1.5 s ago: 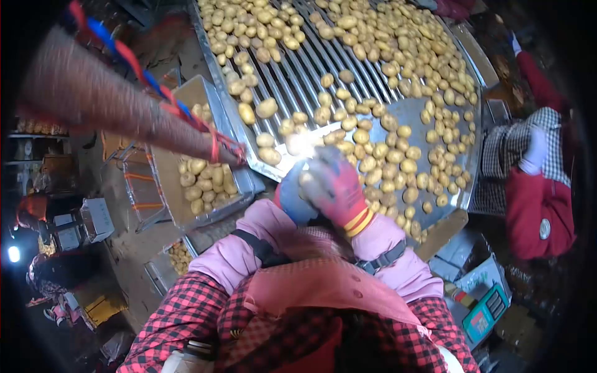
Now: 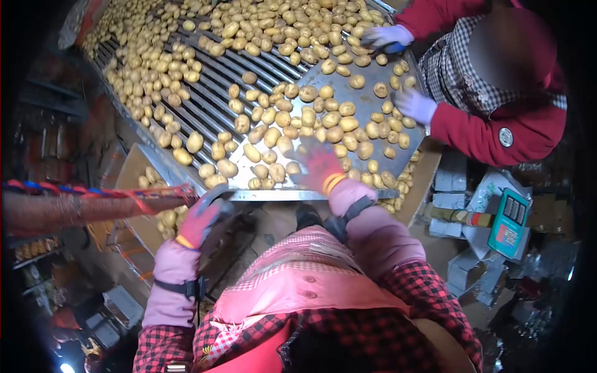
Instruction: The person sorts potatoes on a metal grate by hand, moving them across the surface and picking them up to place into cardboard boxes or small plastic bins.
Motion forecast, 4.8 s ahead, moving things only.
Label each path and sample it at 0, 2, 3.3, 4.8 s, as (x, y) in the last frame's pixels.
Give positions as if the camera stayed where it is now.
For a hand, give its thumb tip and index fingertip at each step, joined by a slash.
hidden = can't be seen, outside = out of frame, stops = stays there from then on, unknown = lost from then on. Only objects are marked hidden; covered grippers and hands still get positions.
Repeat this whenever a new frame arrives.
left hand: (219, 203)/(224, 188) (246, 229)/(247, 213) (240, 160)/(227, 137) (221, 164)/(208, 148)
right hand: (298, 173)/(298, 146) (312, 171)/(304, 150) (312, 157)/(309, 129) (257, 61)/(249, 52)

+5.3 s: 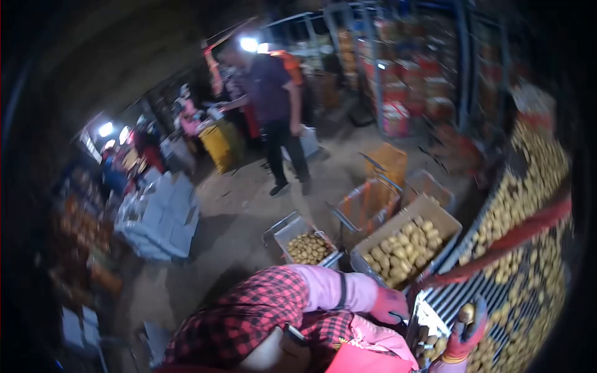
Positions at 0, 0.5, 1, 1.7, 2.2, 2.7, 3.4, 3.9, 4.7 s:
small yellow potato with dark patch: (465, 313) (379, 272) (400, 285) (377, 283) (359, 283) (424, 176) hidden hidden hidden
left hand: (392, 319)/(403, 315) (282, 281)/(283, 274) (311, 279)/(315, 270) (334, 280)/(350, 264) (356, 280)/(365, 287) (416, 208)/(423, 214) (411, 296)/(455, 254) (322, 275)/(338, 245) (393, 274)/(419, 255)
right hand: (464, 315)/(480, 301) (374, 283)/(385, 256) (394, 295)/(409, 270) (371, 293)/(388, 271) (363, 315)/(381, 296) (360, 358)/(383, 350) (386, 361)/(401, 354) (400, 306)/(402, 289) (404, 353)/(421, 342)

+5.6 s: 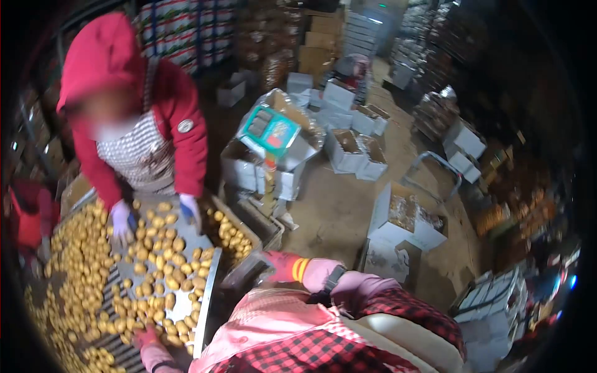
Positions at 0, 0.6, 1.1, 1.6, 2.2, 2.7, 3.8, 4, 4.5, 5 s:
round yellow potato: hidden (109, 322) (109, 322) (109, 322) (109, 322) (110, 324) outside outside hidden hidden
left hand: (149, 324)/(133, 327) (169, 356)/(151, 355) (168, 357)/(153, 356) (169, 357)/(155, 356) (168, 356)/(155, 355) (166, 357)/(155, 357) outside outside unknown
right hand: (267, 280)/(255, 249) (186, 315)/(171, 309) (123, 309)/(109, 306) (130, 307)/(125, 305) (125, 283)/(122, 284) (115, 325)/(104, 324) (155, 308)/(156, 314) (173, 354)/(168, 360) (190, 361)/(192, 360) outside

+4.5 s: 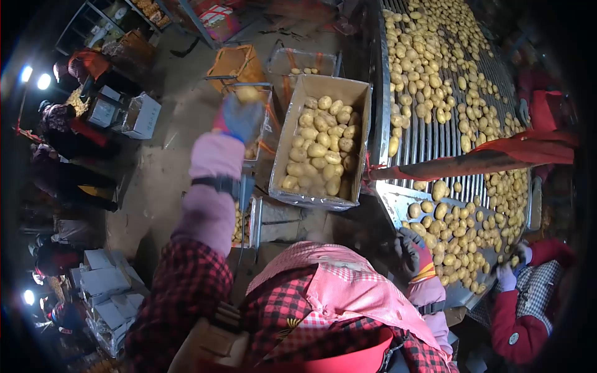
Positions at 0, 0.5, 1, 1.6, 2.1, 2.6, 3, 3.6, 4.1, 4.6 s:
large blemished potato: (439, 190) (439, 190) (439, 190) (439, 190) (439, 190) (439, 190) (439, 190) (439, 190) (439, 190) (442, 177)
left hand: (237, 96)/(249, 97) (327, 232)/(338, 232) (253, 211)/(249, 207) (427, 249)/(441, 239) (431, 217)/(441, 200) (418, 184)/(425, 167) (414, 179)/(416, 166) (418, 182)/(424, 172) (413, 191)/(420, 180) (402, 214)/(414, 203)
right hand: (409, 237)/(403, 231) (344, 240)/(353, 207) (392, 274)/(398, 261) (421, 254)/(435, 239) (431, 243)/(449, 226) (507, 166)/(516, 167) (491, 136)/(491, 126) (489, 190)/(494, 185) (477, 220)/(485, 216) (442, 182)/(457, 174)

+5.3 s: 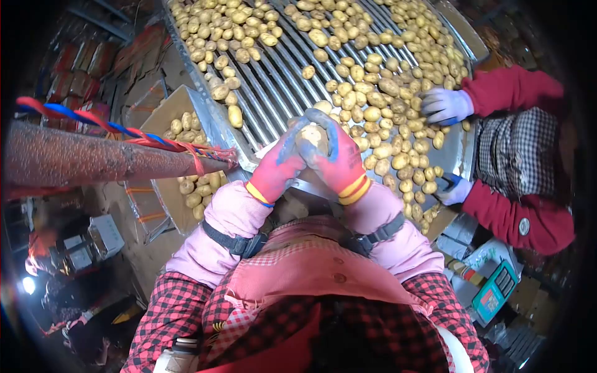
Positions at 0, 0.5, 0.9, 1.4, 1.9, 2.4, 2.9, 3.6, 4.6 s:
large blemished potato: (312, 138) (302, 197) (265, 209) (286, 201) (281, 205) (284, 212) (282, 210) (313, 162) hidden
left hand: (301, 155)/(302, 121) (281, 196)/(313, 186) (267, 226)/(267, 189) (288, 226)/(283, 187) (280, 224)/(274, 182) (283, 229)/(281, 194) (283, 227)/(277, 204) (265, 148)/(278, 145) (184, 258)/(192, 247)
right hand: (303, 154)/(314, 115) (304, 173)/(303, 167) (296, 204)/(283, 197) (295, 183)/(295, 174) (290, 202)/(284, 188) (283, 200)/(276, 199) (277, 205)/(278, 204) (298, 202)/(288, 210) (182, 194)/(191, 190)

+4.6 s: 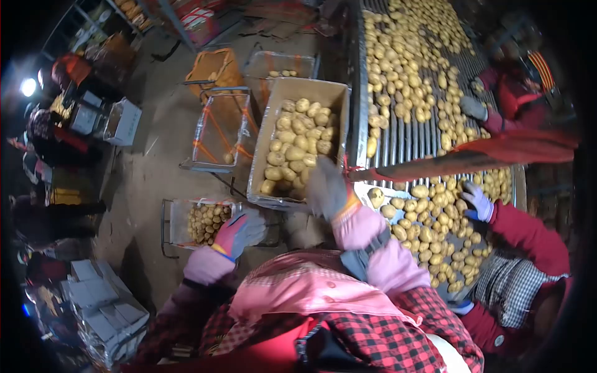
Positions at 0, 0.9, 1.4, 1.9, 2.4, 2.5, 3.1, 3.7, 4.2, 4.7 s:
left hand: (241, 217)/(256, 214) (388, 219)/(394, 198) (402, 208)/(415, 193) (394, 195)/(404, 179) (396, 196)/(402, 182) (395, 196)/(401, 183) (392, 197)/(396, 185) (392, 199)/(402, 183) (390, 194)/(396, 179) (393, 194)/(399, 182)
right hand: (308, 168)/(312, 171) (389, 303)/(381, 300) (414, 253)/(426, 243) (450, 243)/(465, 240) (452, 246)/(460, 239) (453, 245)/(458, 239) (406, 316)/(401, 311) (416, 265)/(434, 257) (449, 248)/(460, 245) (467, 245)/(472, 245)

